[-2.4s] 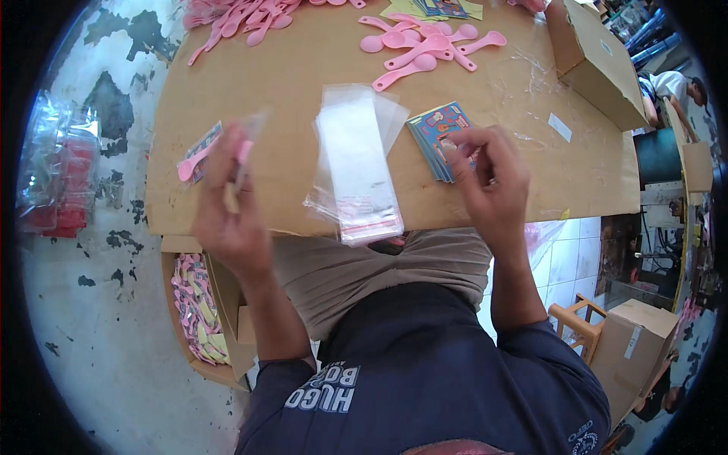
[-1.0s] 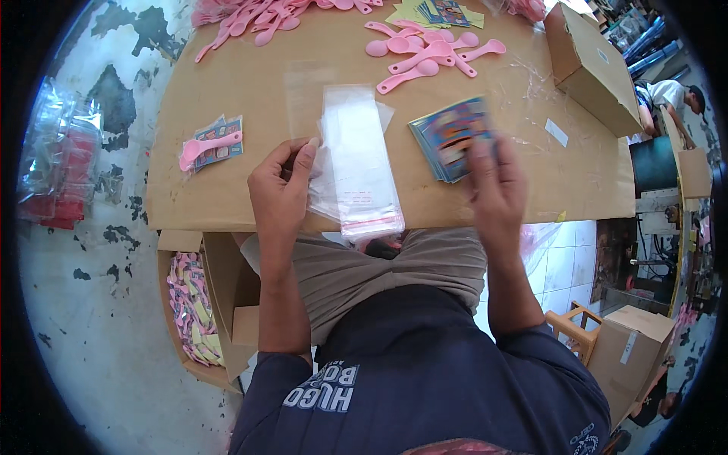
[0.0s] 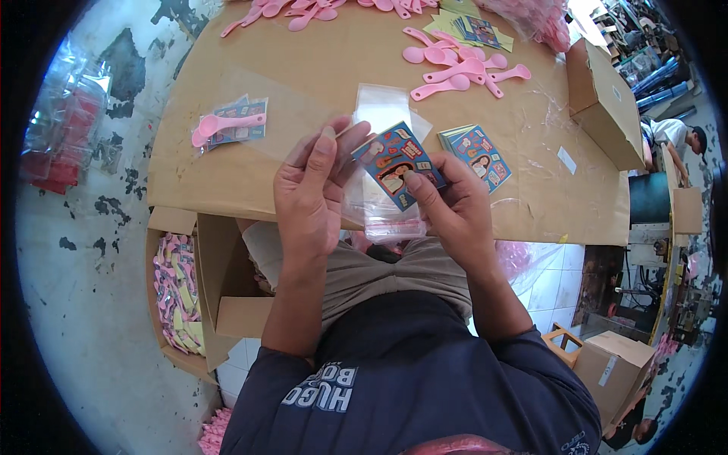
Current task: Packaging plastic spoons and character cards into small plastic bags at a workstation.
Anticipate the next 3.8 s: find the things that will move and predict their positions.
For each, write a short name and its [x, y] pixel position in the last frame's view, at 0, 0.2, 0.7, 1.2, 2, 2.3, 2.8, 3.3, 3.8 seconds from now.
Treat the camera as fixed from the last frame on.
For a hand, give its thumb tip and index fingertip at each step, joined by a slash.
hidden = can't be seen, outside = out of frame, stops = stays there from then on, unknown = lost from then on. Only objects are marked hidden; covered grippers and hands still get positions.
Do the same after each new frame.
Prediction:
clear plastic bag: [287, 127] [317, 130] [342, 116] [366, 137] [406, 184] [359, 170] [281, 187] [251, 198] [284, 177]
blue character card: [398, 166] [406, 162] [402, 185] [383, 155] [389, 174] [354, 162] [274, 178] [255, 188] [277, 167]
pink plastic spoon: [441, 86] [441, 86] [441, 86] [441, 86] [441, 86] [441, 86] [441, 86] [469, 96] [408, 198]
left hand: [320, 136]/[341, 120] [326, 132]/[356, 114] [359, 137]/[391, 125] [392, 151]/[413, 135] [398, 147]/[396, 93] [354, 131]/[356, 94] [242, 147]/[257, 122] [219, 160]/[234, 133] [222, 154]/[246, 113]
right hand: [412, 176]/[412, 175] [420, 173]/[417, 176] [415, 195]/[413, 189] [419, 176]/[422, 166] [412, 183]/[421, 182] [410, 195]/[431, 179] [455, 92]/[448, 82] [462, 90]/[450, 68] [449, 193]/[458, 184]

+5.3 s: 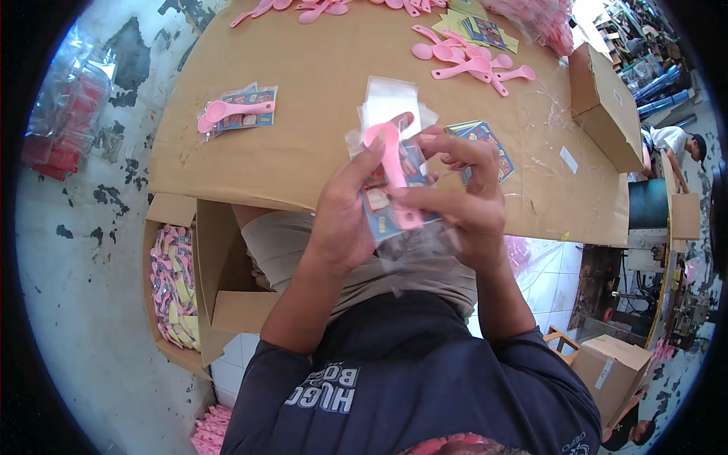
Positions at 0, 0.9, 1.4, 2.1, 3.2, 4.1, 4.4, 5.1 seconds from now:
clear plastic bag: [398, 199] [411, 196] [421, 192] [416, 178] [409, 188] [420, 186] [424, 198] [428, 192]
blue character card: [394, 193] [410, 206] [418, 204] [413, 193] [403, 200] [418, 195] [424, 198] [428, 192]
pink plastic spoon: [394, 173] hidden hidden [411, 201] [402, 205] [419, 204] [426, 204] [319, 146]
left hand: [371, 132]/[408, 120] [418, 183]/[413, 125] [422, 196]/[423, 136] [405, 162]/[408, 148] [399, 174]/[400, 161] [401, 167]/[404, 152] [391, 176]/[397, 171] [405, 167]/[390, 134]
right hand: [422, 203]/[410, 182] [441, 148]/[447, 123] [452, 142]/[455, 129] [498, 163]/[495, 142] [605, 140]/[619, 129] [449, 166]/[442, 154] [458, 172]/[449, 171] [447, 180]/[450, 167]

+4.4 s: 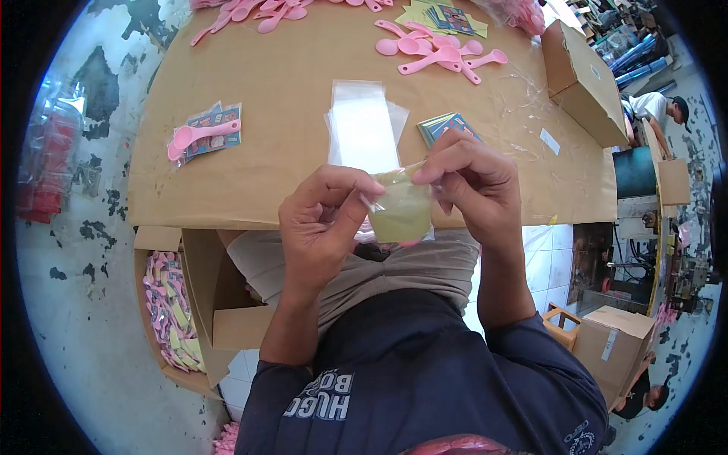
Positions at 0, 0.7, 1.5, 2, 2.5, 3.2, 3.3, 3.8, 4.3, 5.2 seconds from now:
clear plastic bag: [399, 207] [402, 199] [211, 133] [185, 117] stops
blue character card: [399, 207] [402, 199] [221, 133] [192, 117] stops
pink plastic spoon: [402, 213] [285, 163] [207, 132] [183, 116] stops
clear plastic bag: hidden hidden [363, 154] [363, 154] [355, 151] [304, 123] [248, 116] [273, 149] [304, 144] [347, 146]
blue character card: [455, 127] [455, 127] [455, 127] [467, 142] [485, 137] [366, 188] [363, 185] [371, 179] [427, 159] [372, 162]
left hand: [363, 186]/[369, 180] [376, 176]/[358, 141] [226, 155]/[219, 125] [250, 147]/[239, 138] [329, 162]/[314, 167] [299, 146]/[299, 149] [262, 148]/[266, 143] [278, 153]/[281, 137] [304, 144]/[311, 120] [355, 157]/[359, 135]
right hand: [434, 173]/[423, 173] [422, 182]/[424, 169] [468, 143]/[482, 127] [472, 140]/[487, 141] [494, 134]/[492, 141] [384, 179]/[394, 175] [380, 180]/[391, 174] [402, 177]/[398, 171] [433, 169]/[431, 165] [408, 167]/[412, 158]

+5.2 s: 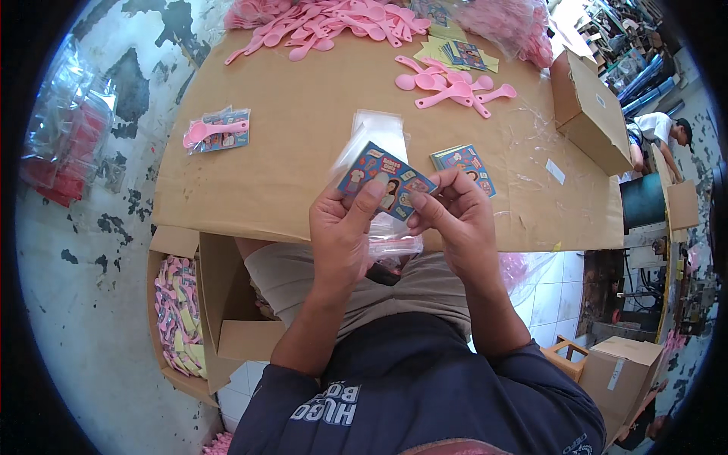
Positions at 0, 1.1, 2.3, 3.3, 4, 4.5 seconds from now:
clear plastic bag: [366, 171] [362, 202] [303, 195] [316, 161] [376, 193] [376, 200]
blue character card: [387, 182] [359, 197] [301, 192] [310, 159] [375, 188] [371, 187]
pink plastic spoon: [445, 96] [445, 96] [439, 90] [416, 193] [366, 178] [363, 176]
left hand: [373, 180]/[377, 161] [366, 176]/[361, 127] [286, 165]/[301, 151] [257, 153]/[282, 103] [357, 157]/[378, 132] [347, 144]/[392, 128]
right hand: [419, 192]/[423, 184] [388, 212]/[405, 200] [429, 103]/[418, 90] [462, 198]/[466, 192] [409, 216]/[435, 181] [438, 194]/[433, 167]

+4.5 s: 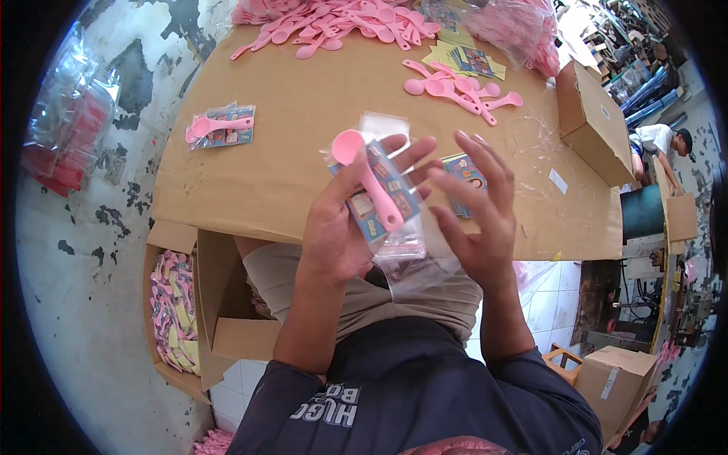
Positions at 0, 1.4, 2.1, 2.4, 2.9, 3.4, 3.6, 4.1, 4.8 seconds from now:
clear plastic bag: [381, 205] [414, 207] [421, 199] [414, 191] [413, 192] [424, 222] [421, 226] [415, 212] [245, 120]
blue character card: [377, 191] [413, 219] [415, 221] [408, 212] [407, 209] [425, 223] [421, 226] [415, 212] [245, 123]
pink plastic spoon: [369, 180] hidden [415, 223] [412, 218] [407, 209] [423, 228] [421, 232] [415, 216] [245, 118]
left hand: [354, 147]/[400, 132] [423, 205]/[416, 147] [418, 195]/[420, 174] [404, 185]/[410, 168] [392, 186]/[399, 163] [389, 194]/[396, 189] [386, 190]/[390, 183] [393, 189]/[376, 139] [233, 138]/[232, 100]
right hand: [444, 200]/[440, 173] [443, 161]/[445, 139] [587, 163]/[590, 166] [477, 188]/[461, 184] [441, 184]/[437, 174] [459, 199]/[451, 196] [460, 200]/[455, 195] [444, 195]/[469, 170] [462, 208]/[473, 192]

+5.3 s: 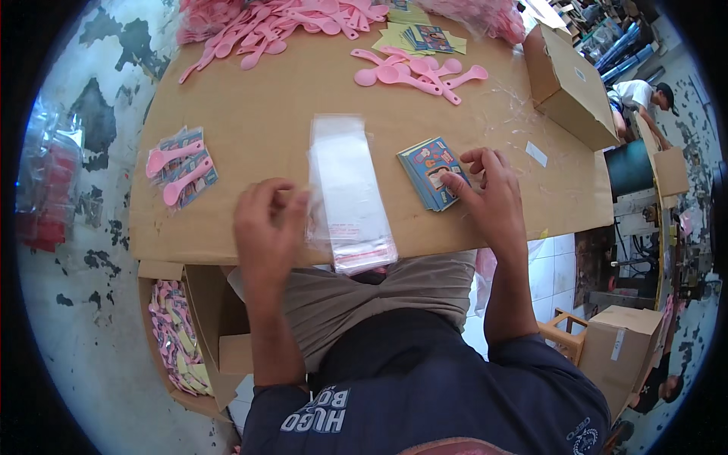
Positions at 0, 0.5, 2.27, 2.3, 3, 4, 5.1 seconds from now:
clear plastic bag: [344, 188] [321, 173] [295, 202] [297, 201] [295, 202] [279, 194] [332, 201]
blue character card: [438, 171] [462, 147] [333, 230] [335, 228] [360, 237] [374, 222] [350, 226]
left hand: [301, 191]/[282, 185] [309, 184]/[296, 188] [309, 186]/[314, 167] [312, 186]/[317, 167] [308, 182]/[315, 177] [296, 179]/[309, 172] [328, 181]/[349, 157]
right hand: [452, 170]/[473, 161] [474, 147]/[480, 155] [378, 216]/[375, 209] [380, 215]/[376, 207] [399, 224]/[395, 219] [410, 213]/[406, 206] [387, 218]/[382, 210]

